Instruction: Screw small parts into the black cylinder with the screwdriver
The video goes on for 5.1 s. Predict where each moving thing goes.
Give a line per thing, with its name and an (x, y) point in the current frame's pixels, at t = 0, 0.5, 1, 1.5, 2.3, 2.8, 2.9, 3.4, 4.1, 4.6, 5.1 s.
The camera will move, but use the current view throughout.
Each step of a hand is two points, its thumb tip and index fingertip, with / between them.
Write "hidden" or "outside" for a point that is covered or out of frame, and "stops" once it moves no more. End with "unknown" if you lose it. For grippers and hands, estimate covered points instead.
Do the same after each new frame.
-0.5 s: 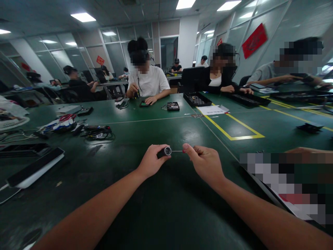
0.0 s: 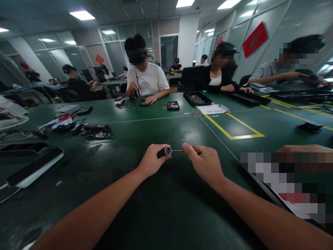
right hand: (183, 144)/(193, 162) (181, 146)/(187, 156) (187, 143)/(183, 147) (189, 144)/(186, 142) (192, 139)/(189, 143) (187, 142)/(184, 144) (187, 143)/(184, 144) (188, 142)/(185, 143) (186, 144)/(183, 144) (190, 142)/(187, 142) (189, 142)/(187, 143)

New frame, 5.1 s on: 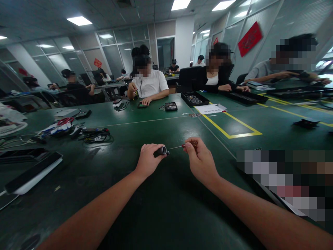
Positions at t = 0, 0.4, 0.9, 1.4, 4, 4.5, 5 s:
left hand: (165, 155)/(165, 147) (163, 151)/(162, 143) (167, 155)/(164, 153) (167, 155)/(167, 154) unknown

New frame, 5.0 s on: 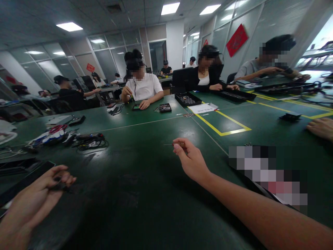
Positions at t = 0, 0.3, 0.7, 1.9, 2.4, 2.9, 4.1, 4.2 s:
black cylinder with silver rim: (62, 185) (127, 159) (158, 153) stops
left hand: (64, 182)/(65, 169) (129, 153)/(134, 149) (162, 158)/(162, 146) stops
right hand: (175, 145)/(172, 143) (177, 145)/(174, 142) (177, 144)/(176, 146) (174, 144)/(176, 144) (175, 141)/(178, 146) (175, 145)/(176, 145) (179, 144)/(175, 140) (179, 147)/(175, 142)

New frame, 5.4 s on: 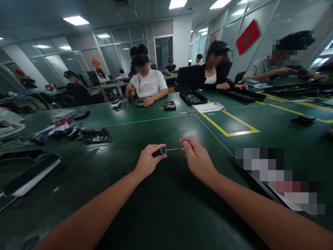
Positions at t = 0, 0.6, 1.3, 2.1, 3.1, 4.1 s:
right hand: (185, 142)/(179, 143) (189, 137)/(187, 141) (184, 139)/(183, 142) (185, 142)/(179, 145) (190, 136)/(186, 141) (185, 140)/(182, 143)

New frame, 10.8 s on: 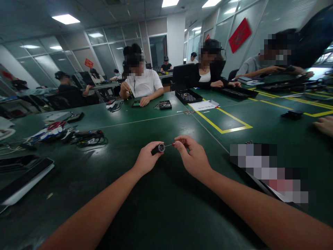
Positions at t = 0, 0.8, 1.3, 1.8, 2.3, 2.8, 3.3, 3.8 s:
small red-handled screwdriver: (174, 144) (175, 146) (176, 148) (176, 148) (175, 149) (175, 148) (175, 147) (182, 143)
right hand: (176, 142)/(174, 141) (177, 142)/(171, 145) (178, 141)/(172, 142) (178, 141)/(174, 142) (176, 143)/(172, 145) (176, 145)/(172, 143) (178, 143)/(175, 141) (186, 133)/(184, 139)

